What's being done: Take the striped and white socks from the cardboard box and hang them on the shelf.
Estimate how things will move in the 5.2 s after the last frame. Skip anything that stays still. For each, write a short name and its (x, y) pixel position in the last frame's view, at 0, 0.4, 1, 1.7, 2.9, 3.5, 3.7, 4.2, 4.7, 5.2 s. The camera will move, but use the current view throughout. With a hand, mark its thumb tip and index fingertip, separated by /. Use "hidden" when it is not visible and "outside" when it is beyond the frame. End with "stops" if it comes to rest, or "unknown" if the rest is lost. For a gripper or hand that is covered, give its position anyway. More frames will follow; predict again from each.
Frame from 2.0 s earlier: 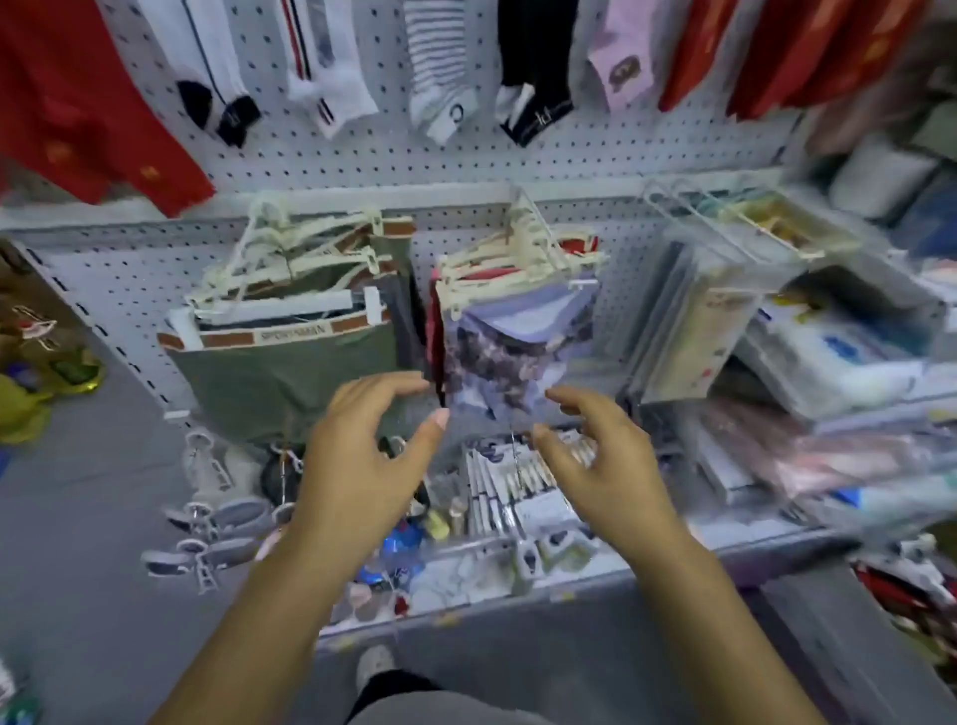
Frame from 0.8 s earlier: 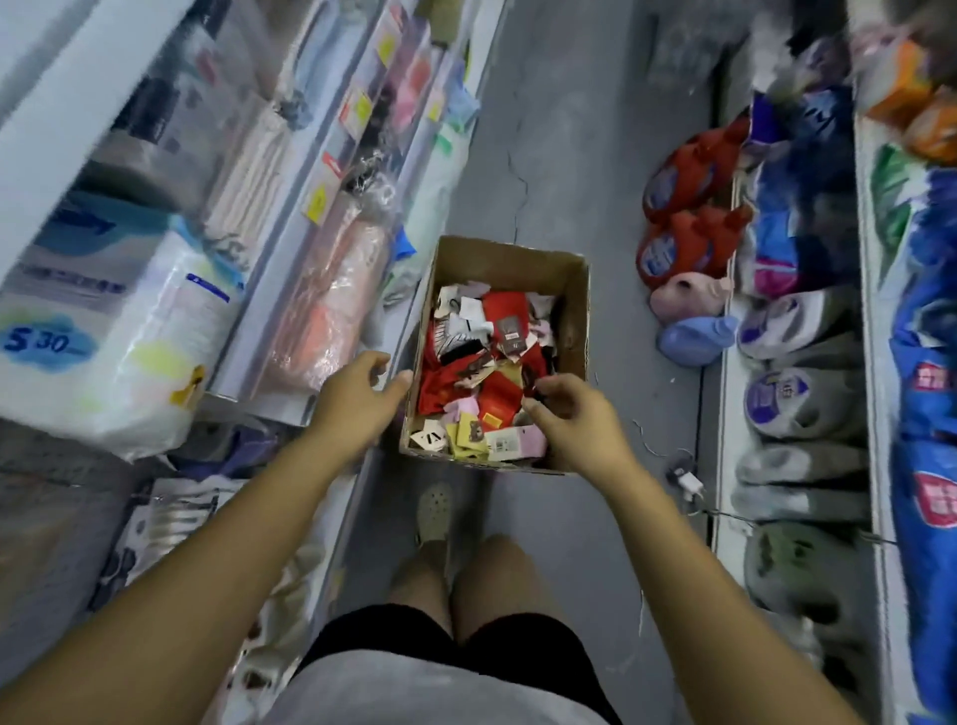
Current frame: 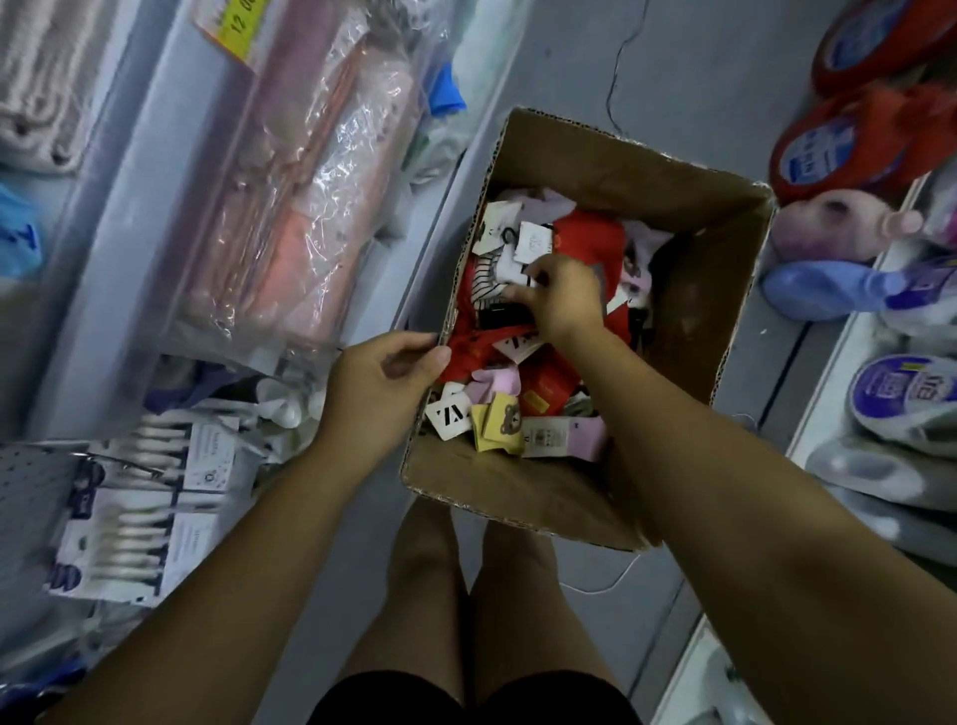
white socks with thin black stripes: (490, 281) (525, 331) (475, 414) (388, 530) outside hidden hidden hidden hidden hidden
white socks with black heel and toe: hidden (543, 360) (607, 435) (510, 583) outside hidden hidden hidden hidden hidden
left hand: (441, 355)/(441, 338) (496, 355)/(477, 348) (461, 420)/(451, 417) (400, 645)/(397, 563) unknown
right hand: (504, 289)/(532, 288) (581, 332)/(572, 360) (647, 427)/(627, 451) (544, 666)/(576, 596) unknown

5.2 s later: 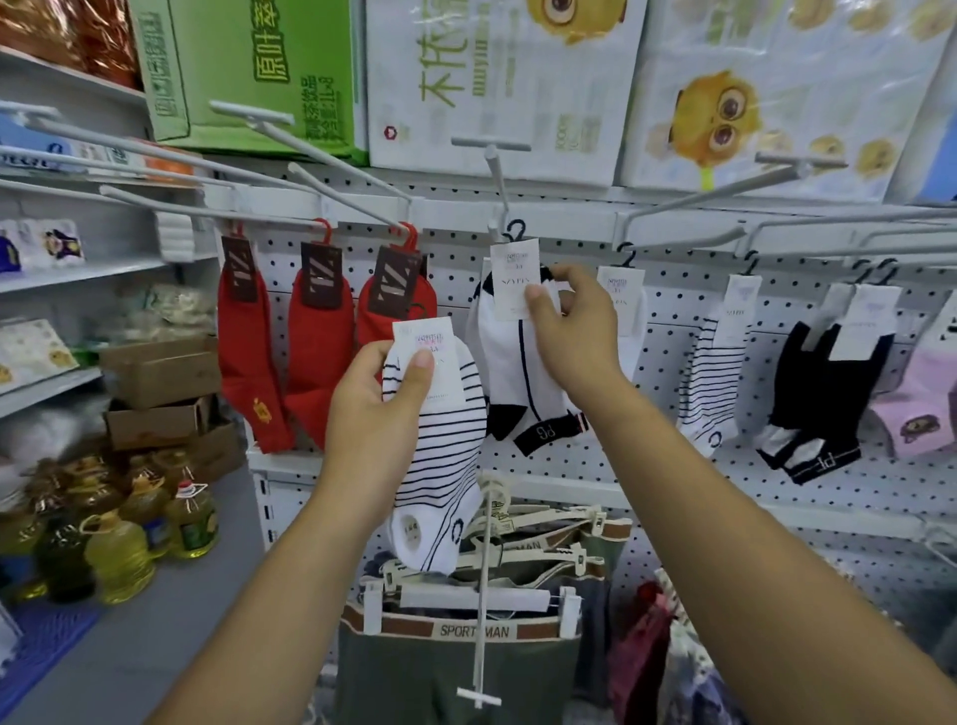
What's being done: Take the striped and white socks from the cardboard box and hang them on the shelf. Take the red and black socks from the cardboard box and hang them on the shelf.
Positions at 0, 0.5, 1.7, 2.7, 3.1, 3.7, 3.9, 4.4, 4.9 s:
white socks with thin black stripes: (437, 445) (468, 438) (669, 371) (650, 372) (650, 372) hidden hidden hidden hidden
left hand: (422, 348)/(429, 346) (443, 340)/(471, 348) (929, 253)/(893, 250) (914, 501)/(878, 448) outside unknown
right hand: (534, 285)/(538, 275) (550, 307)/(553, 305) (801, 293)/(795, 284) (927, 511)/(906, 470) outside unknown

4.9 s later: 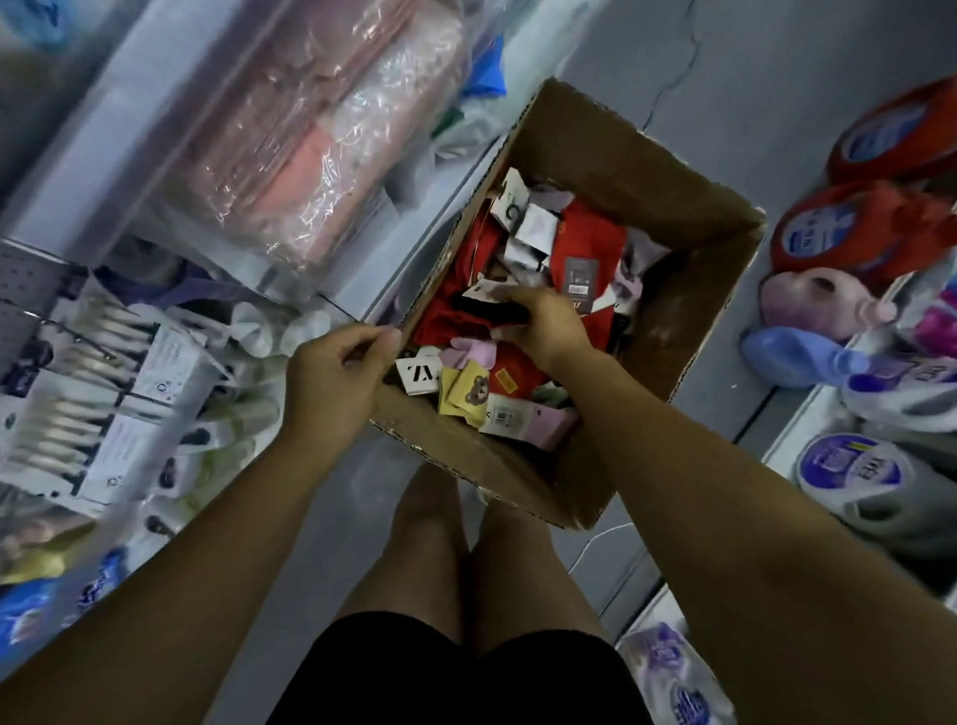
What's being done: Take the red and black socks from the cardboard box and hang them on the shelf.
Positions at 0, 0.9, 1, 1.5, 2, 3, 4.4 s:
black socks with white tag: (490, 309) (646, 365) (696, 394) (812, 413) (824, 391) outside hidden
red socks with brown tag: (449, 321) (565, 385) (595, 414) (530, 361) (560, 429) outside hidden
left hand: (394, 334)/(402, 328) (626, 422)/(595, 334) (629, 435)/(602, 361) (503, 347)/(536, 366) (800, 496)/(611, 357) outside unknown
right hand: (505, 334)/(497, 294) (647, 393)/(664, 431) (689, 419)/(704, 460) (884, 380)/(815, 383) (944, 361)/(833, 317) outside unknown

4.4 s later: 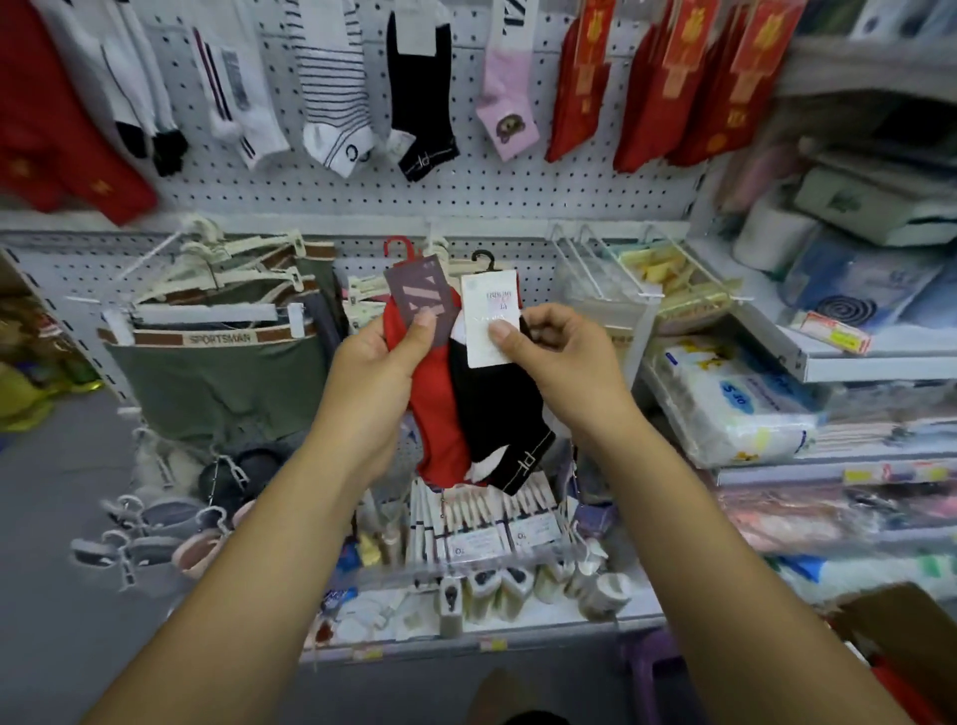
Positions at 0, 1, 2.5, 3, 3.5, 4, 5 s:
black socks with white tag: (498, 389) (427, 92) (429, 108) stops
red socks with brown tag: (429, 381) (354, 164) (17, 195) outside outside outside outside
left hand: (431, 314)/(451, 304) (304, 58)/(337, 67) outside outside outside outside outside
right hand: (495, 329)/(509, 332) outside outside/(16, 129) outside outside outside outside

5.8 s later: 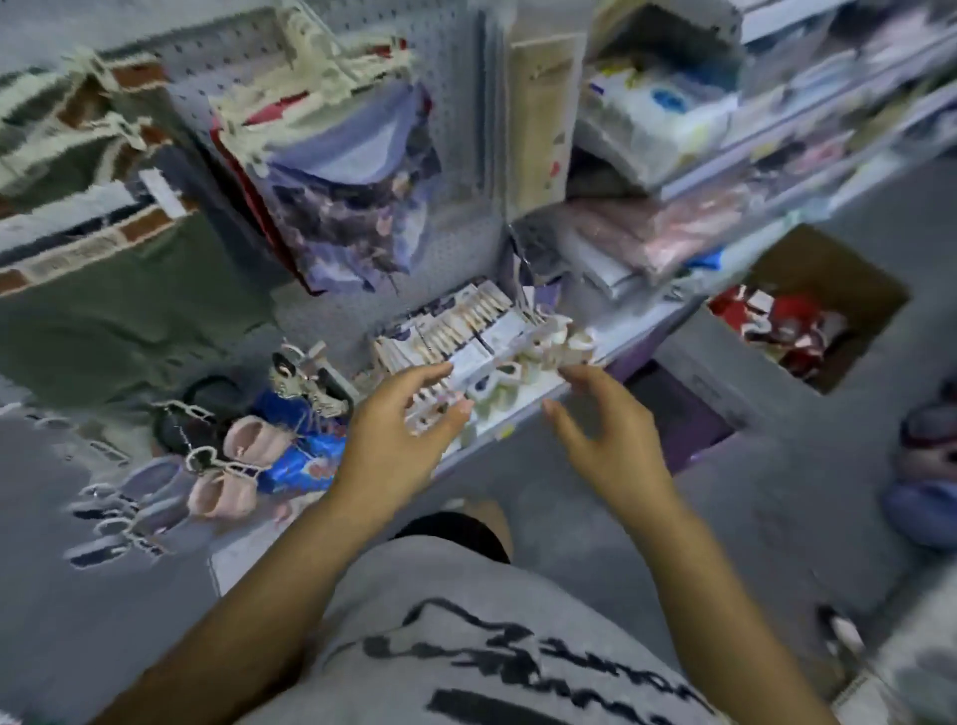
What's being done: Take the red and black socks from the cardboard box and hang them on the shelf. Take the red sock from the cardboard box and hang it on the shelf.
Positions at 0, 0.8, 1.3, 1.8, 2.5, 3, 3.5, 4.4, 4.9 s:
red socks with brown tag and gold emblem: hidden (728, 340) (728, 340) (717, 342) (754, 325) (824, 276) (844, 230) (654, 202) (547, 190)
red socks with red and gold label: hidden hidden hidden hidden hidden (806, 282) (796, 251) (611, 149) (440, 201)
left hand: (465, 403)/(456, 369) (780, 279)/(767, 263) (731, 290)/(720, 295) (714, 296)/(710, 297) (714, 295)/(714, 295) (810, 276)/(800, 290) (816, 263)/(808, 257) (616, 167)/(614, 160) (402, 128)/(406, 130)
right hand: (548, 408)/(560, 378) (875, 353)/(882, 353) (791, 331)/(789, 339) (723, 367)/(725, 379) (771, 351)/(768, 357) (833, 285)/(817, 296) (843, 249)/(822, 262) (644, 194)/(651, 179) (530, 157)/(524, 162)

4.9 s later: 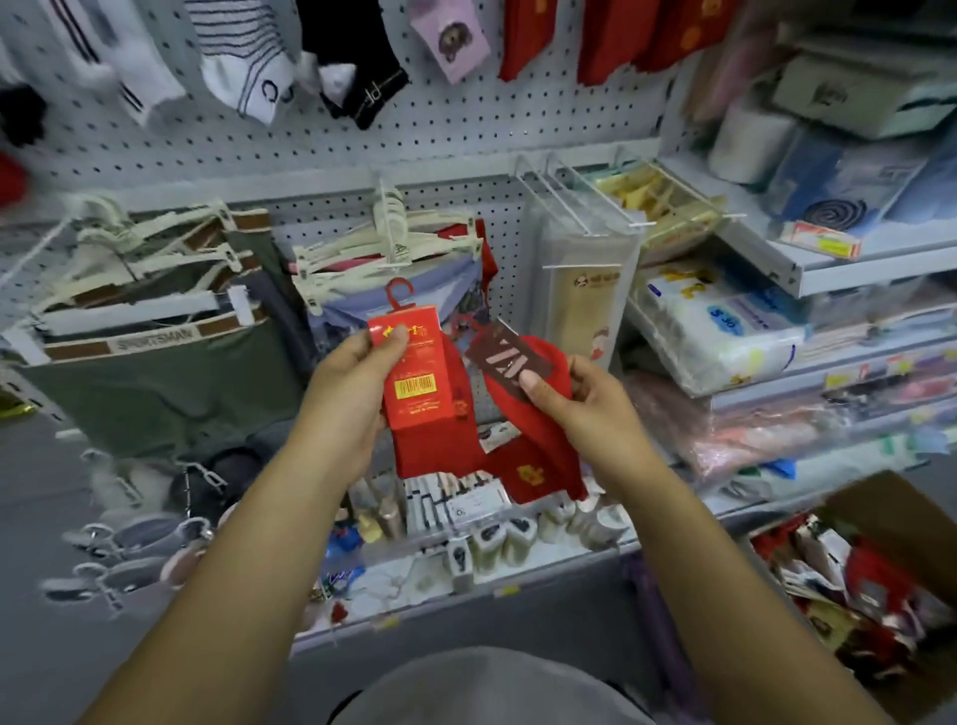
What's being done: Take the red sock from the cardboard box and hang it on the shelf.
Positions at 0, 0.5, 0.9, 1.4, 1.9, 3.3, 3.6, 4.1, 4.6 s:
red socks with brown tag and gold emblem: (535, 411) (467, 405) (372, 343) outside outside outside outside stops
red socks with red and gold label: (426, 396) (405, 370) (280, 309) outside outside outside outside outside outside
left hand: (405, 330)/(413, 328) (437, 344)/(419, 319) (313, 271)/(300, 250) outside outside outside outside outside outside
right hand: (523, 378)/(526, 372) (456, 320)/(470, 326) (370, 242)/(371, 227) outside outside outside outside outside outside

